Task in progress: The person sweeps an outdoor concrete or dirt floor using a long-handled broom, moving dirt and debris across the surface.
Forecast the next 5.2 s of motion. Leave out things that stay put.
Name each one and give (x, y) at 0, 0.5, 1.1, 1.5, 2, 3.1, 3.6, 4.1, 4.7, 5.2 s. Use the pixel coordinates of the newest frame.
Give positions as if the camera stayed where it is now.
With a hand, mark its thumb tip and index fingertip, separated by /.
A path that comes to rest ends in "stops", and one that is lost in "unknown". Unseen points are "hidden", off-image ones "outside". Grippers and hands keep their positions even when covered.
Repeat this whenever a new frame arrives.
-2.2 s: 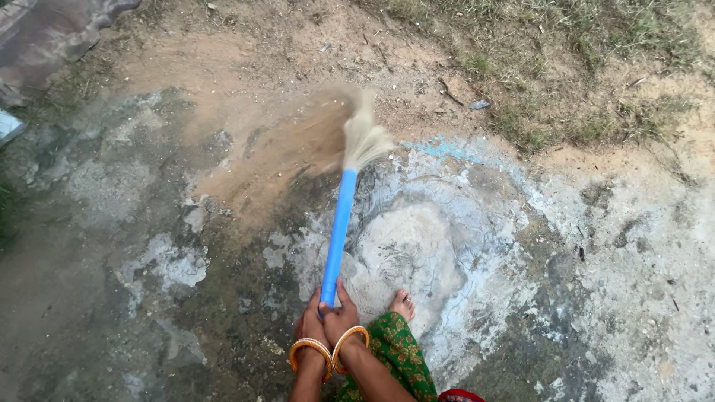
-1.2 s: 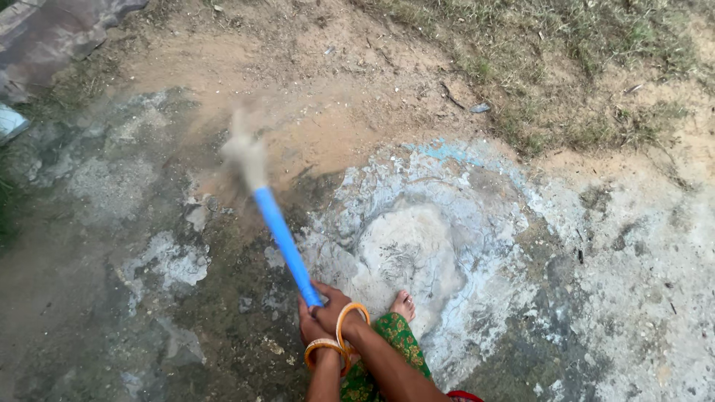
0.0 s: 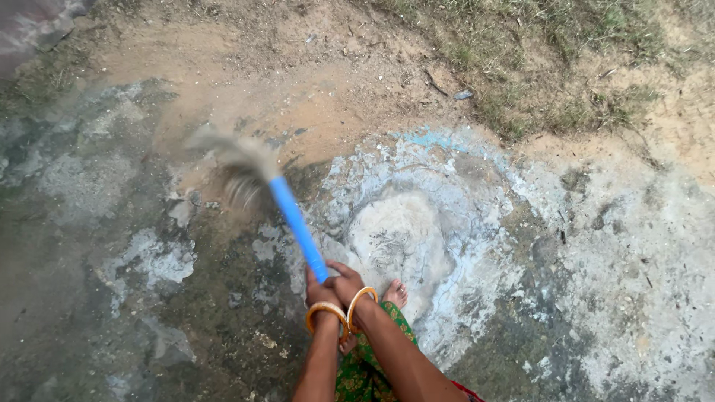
grass broom with blue handle: (285, 199) (305, 169) (338, 185) (296, 175) (311, 180) (354, 153) (386, 183) (325, 182) (398, 154) (426, 173)
left hand: (306, 265)/(325, 266) (320, 275)/(310, 261) (368, 254)/(348, 237) (342, 273)/(325, 253) (315, 254)/(319, 253) (346, 238)/(361, 243) (372, 249)/(386, 255) (347, 263)/(361, 263) (382, 240)/(396, 241) (415, 246)/(418, 272)
right hand: (326, 282)/(324, 261) (319, 278)/(327, 247) (364, 255)/(360, 239) (326, 278)/(330, 249) (326, 271)/(328, 250) (360, 262)/(364, 238) (386, 273)/(388, 255) (360, 283)/(362, 260) (391, 262)/(397, 240) (417, 269)/(415, 252)

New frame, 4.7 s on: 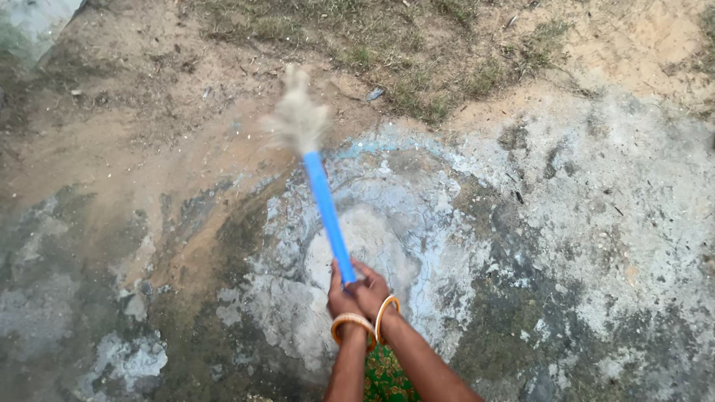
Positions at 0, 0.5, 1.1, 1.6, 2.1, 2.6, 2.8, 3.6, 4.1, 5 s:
grass broom with blue handle: (318, 179) (354, 186) (230, 200) (306, 169) (207, 158) (214, 152) (242, 121) (220, 120) (78, 190) (80, 158)
left hand: (329, 268)/(346, 262) (365, 262)/(379, 284) (295, 301)/(286, 293) (313, 252)/(310, 256) (221, 265)/(231, 263) (212, 223)/(231, 233) (206, 205)/(225, 221) (192, 201)/(211, 210) (134, 254)/(152, 247) (160, 221)/(168, 224)
right hand: (347, 285)/(349, 260) (376, 283)/(371, 265) (275, 316)/(277, 295) (303, 261)/(307, 250) (192, 277)/(218, 250) (218, 244)/(229, 229) (211, 225)/(227, 206) (202, 220)/(216, 207) (135, 258)/(140, 250) (152, 230)/(163, 217)

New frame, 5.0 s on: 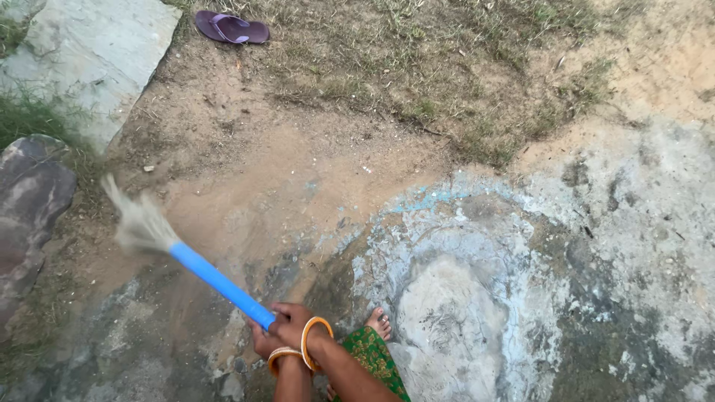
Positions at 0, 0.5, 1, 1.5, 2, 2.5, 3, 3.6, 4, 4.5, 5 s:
grass broom with blue handle: (188, 258) (321, 166) (186, 260) (293, 170) (234, 207) (245, 163) (208, 165) (134, 169) (244, 129) (173, 130) (269, 100)
left hand: (270, 309)/(275, 308) (302, 258)/(319, 267) (243, 305)/(258, 305) (277, 265)/(293, 265) (263, 280)/(283, 279) (260, 270)/(273, 266) (232, 241)/(245, 251) (191, 265)/(202, 267) (209, 205)/(223, 221) (197, 206)/(215, 219) (204, 182)/(221, 217)
right hand: (275, 324)/(274, 305) (315, 280)/(318, 261) (261, 318)/(263, 302) (291, 286)/(297, 266) (287, 291)/(284, 281) (276, 287)/(278, 265) (242, 255)/(249, 246) (197, 279)/(204, 263) (213, 226)/(220, 215) (206, 219)/(210, 211) (218, 222)/(233, 208)

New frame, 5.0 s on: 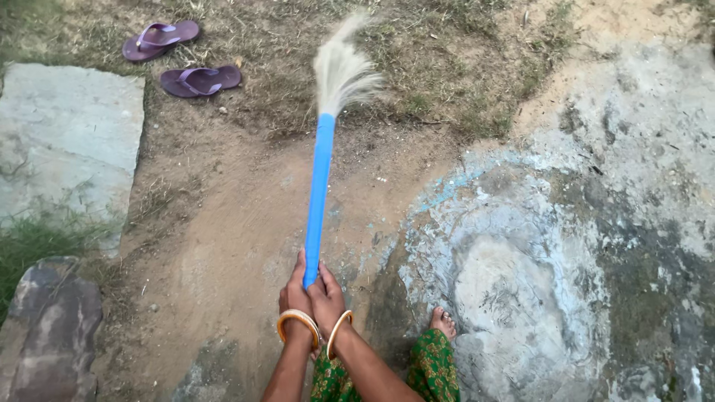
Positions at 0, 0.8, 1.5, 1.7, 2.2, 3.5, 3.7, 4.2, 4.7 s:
grass broom with blue handle: (322, 154) (365, 217) (394, 226) (380, 212) (405, 243) (439, 262) (424, 247) (444, 243) (316, 206)
left hand: (299, 253)/(320, 279) (315, 321)/(313, 288) (330, 325)/(333, 291) (334, 323)/(329, 292) (345, 340)/(345, 308) (376, 353)/(373, 315) (368, 349)/(363, 315) (393, 327)/(388, 304) (343, 311)/(337, 294)
right hand: (310, 282)/(313, 263) (323, 316)/(325, 305) (336, 304)/(341, 295) (332, 302)/(336, 292) (345, 310)/(354, 300) (367, 321)/(396, 319) (363, 317)/(387, 311) (384, 304)/(405, 300) (340, 315)/(344, 290)

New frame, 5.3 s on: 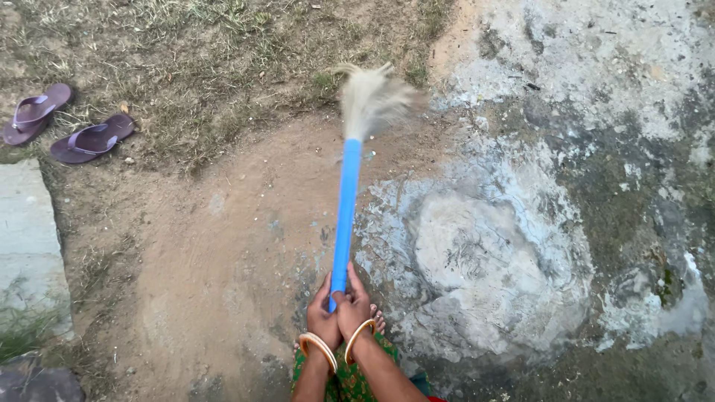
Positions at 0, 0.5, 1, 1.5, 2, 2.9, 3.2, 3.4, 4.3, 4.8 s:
grass broom with blue handle: (349, 183) (276, 233) (294, 184) (381, 182) (351, 187) (444, 187) (400, 178) (423, 192) (403, 189) (322, 206)
left hand: (346, 299)/(330, 273) (337, 293)/(331, 285) (346, 296)/(325, 279) (372, 269)/(364, 249) (377, 273)/(370, 260) (421, 277)/(413, 258) (413, 282)/(398, 260) (417, 282)/(409, 261) (412, 289)/(400, 272) (382, 290)/(385, 288)
right hand: (334, 295)/(346, 266) (329, 300)/(325, 285) (336, 297)/(336, 263) (365, 267)/(377, 246) (371, 276)/(374, 254) (412, 275)/(426, 255) (403, 282)/(413, 257) (409, 279)/(419, 258) (404, 286)/(409, 264) (377, 300)/(374, 273)

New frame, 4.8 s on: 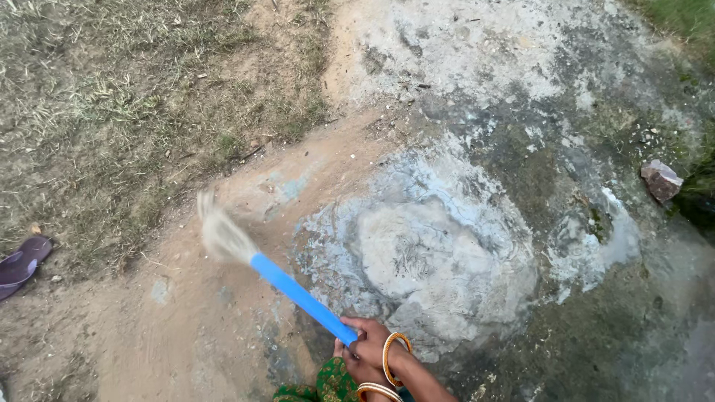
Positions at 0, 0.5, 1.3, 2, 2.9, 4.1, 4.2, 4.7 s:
grass broom with blue handle: (270, 271) (356, 224) (352, 218) (353, 240) (382, 226) (220, 324) (230, 327) (252, 236)
left hand: (357, 332)/(360, 328) (375, 333)/(367, 324) (362, 318)/(349, 295) (390, 331)/(376, 316) (388, 305)/(377, 287) (317, 369)/(303, 352) (326, 347)/(310, 337) (329, 317)/(304, 308)
right hand: (353, 346)/(343, 319) (362, 338)/(370, 301) (359, 316)/(363, 290) (390, 330)/(386, 310) (389, 302)/(390, 286) (306, 373)/(297, 359) (305, 362)/(295, 353) (313, 321)/(308, 290)

